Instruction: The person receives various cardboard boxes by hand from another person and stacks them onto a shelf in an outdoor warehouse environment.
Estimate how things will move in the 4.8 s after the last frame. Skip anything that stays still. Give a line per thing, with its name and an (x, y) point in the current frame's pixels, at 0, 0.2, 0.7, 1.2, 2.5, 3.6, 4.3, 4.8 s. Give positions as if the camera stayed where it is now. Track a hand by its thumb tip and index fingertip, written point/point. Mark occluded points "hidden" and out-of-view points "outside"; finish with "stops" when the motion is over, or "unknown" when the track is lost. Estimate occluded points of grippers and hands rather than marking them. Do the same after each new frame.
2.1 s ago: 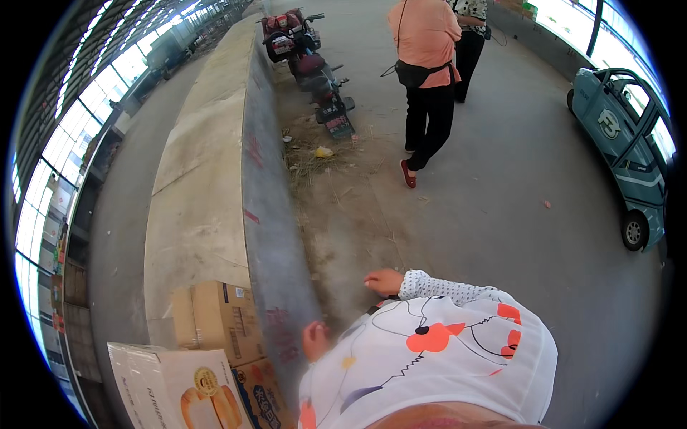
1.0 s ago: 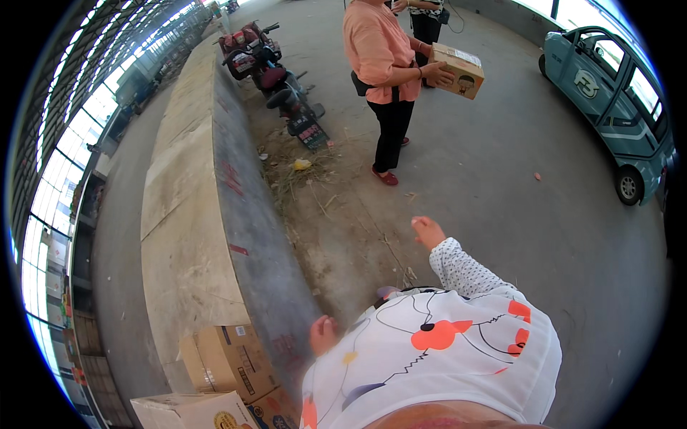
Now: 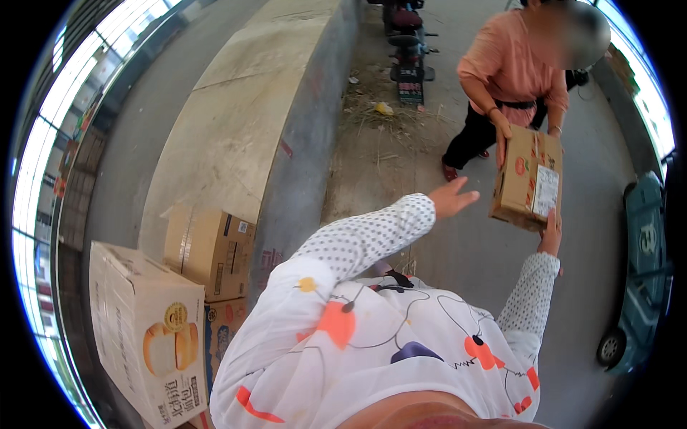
small brown cardboard box with shipping label: (527, 177) (526, 179) (493, 175) (281, 121) (150, 239) stops
left hand: (475, 196)/(463, 177) (508, 193)/(492, 176) (481, 193)/(463, 168) (330, 227)/(264, 210) (301, 296)/(279, 282) (339, 271)/(335, 257) (341, 271)/(339, 257) (343, 269)/(343, 258)
right hand: (553, 210)/(552, 208) (549, 213)/(551, 210) (505, 220)/(506, 210) (389, 134)/(373, 106) (334, 242)/(328, 237) (410, 247)/(405, 245) (435, 237)/(430, 232) (548, 223)/(543, 224)

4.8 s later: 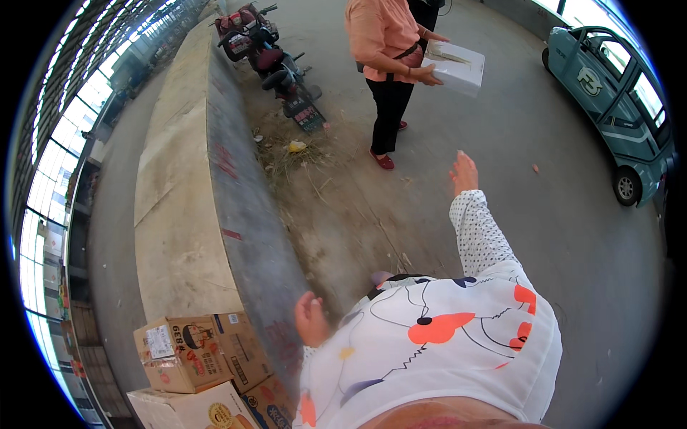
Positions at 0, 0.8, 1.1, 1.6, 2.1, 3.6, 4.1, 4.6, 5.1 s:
small white taped box: (453, 68) (371, 163) (358, 173) (249, 225) (211, 278) (201, 293) (206, 282) stops
left hand: (313, 301)/(310, 294) (316, 309)/(311, 301) (313, 309)/(305, 301) (204, 335)/(180, 332) (201, 346)/(167, 346) (212, 363)/(177, 367) (206, 359)/(175, 361) (194, 345)/(168, 348) (194, 343)/(169, 346)
right hand: (460, 152)/(460, 154) (397, 148)/(404, 149) (388, 159)/(388, 160) (270, 198)/(273, 192) (220, 276)/(230, 252) (238, 292)/(231, 273) (403, 249)/(408, 245) (395, 246)/(397, 244) (416, 232)/(418, 231)

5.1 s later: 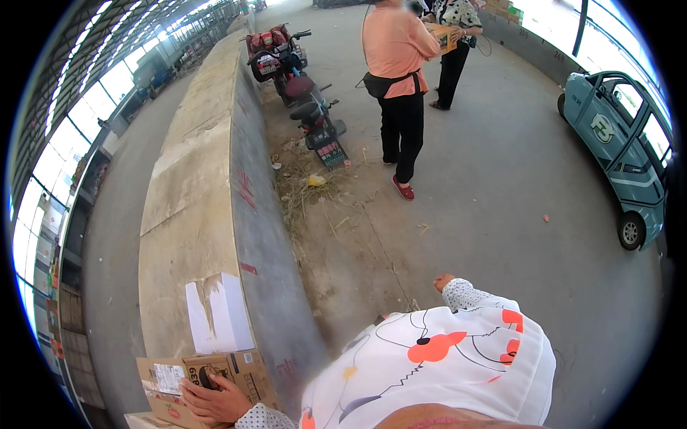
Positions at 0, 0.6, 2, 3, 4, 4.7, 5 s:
orange and brown juice carton: (440, 39) (440, 39) (397, 197) (136, 377) hidden hidden hidden
left hand: (205, 380)/(178, 382) (210, 370)/(180, 374) (368, 229)/(348, 221) unknown
right hand: (433, 282)/(434, 281) (442, 257)/(443, 255) (487, 184)/(472, 183) (238, 130)/(219, 140) unknown

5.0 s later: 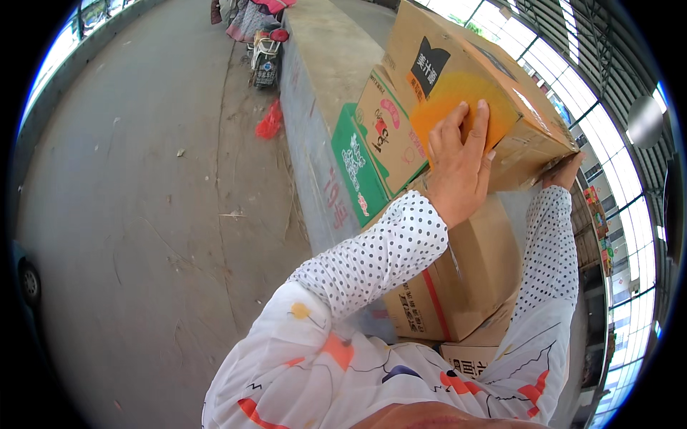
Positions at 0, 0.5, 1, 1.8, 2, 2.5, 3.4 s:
left hand: (485, 156)/(482, 106) (498, 175)/(504, 131) (483, 189)/(487, 143) (470, 410)/(511, 395) outside outside outside
right hand: (584, 153)/(568, 141) (572, 149)/(554, 142) (569, 147)/(557, 155) outside/(544, 374) outside outside unknown

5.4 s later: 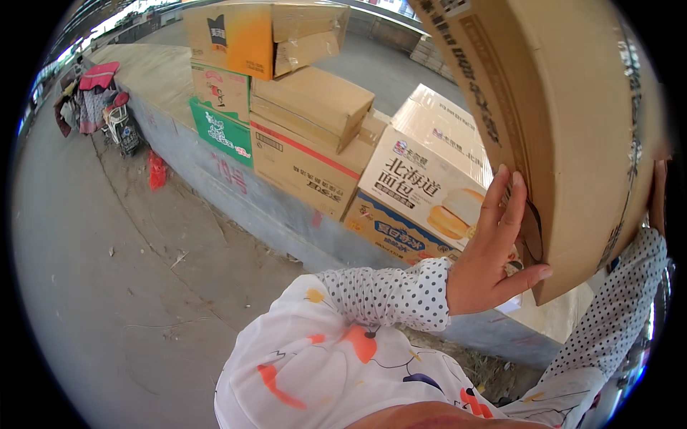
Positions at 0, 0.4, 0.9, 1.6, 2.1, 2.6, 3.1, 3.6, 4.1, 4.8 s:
long brown carton with panda drawing: (553, 134) (424, 79) (408, 96) (403, 107) (401, 107) (402, 99) (419, 89) stops
left hand: (538, 270)/(512, 177) (485, 206)/(449, 135) (449, 190)/(428, 130) (312, 31)/(288, 21) (296, 45)/(278, 27) (292, 53)/(275, 36) (363, 143)/(359, 107) (474, 273)/(489, 260) (545, 423)/(559, 418) (465, 405)/(474, 412)
right hand: (648, 154)/(652, 137) (533, 34)/(526, 25) (502, 39)/(496, 48) (499, 189)/(523, 165) (490, 173)/(510, 144) (479, 175)/(509, 146) (456, 255)/(483, 226) (461, 320)/(481, 305) (470, 366)/(484, 357) outside

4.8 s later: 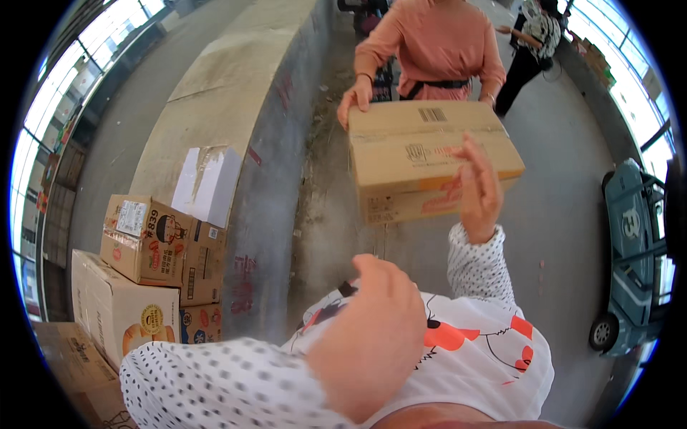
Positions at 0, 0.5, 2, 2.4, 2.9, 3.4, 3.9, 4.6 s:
brown carton with red lettering and barcode: (432, 159) (414, 173) (248, 135) (223, 124) (217, 157) (201, 153) (202, 162) (211, 171)
left hand: (377, 323)/(393, 293) (375, 188)/(350, 173) (239, 229)/(194, 206) (215, 179)/(186, 179) (210, 182)/(176, 167) (195, 191)/(183, 171) (187, 190)/(178, 169) (182, 203)/(166, 191)
right hand: (468, 170)/(467, 144) (520, 183)/(515, 181) (416, 106)/(395, 90) (319, 70)/(306, 68) (268, 84)/(260, 85) (263, 85)/(258, 86) (261, 89)/(258, 90) (242, 97)/(251, 85)

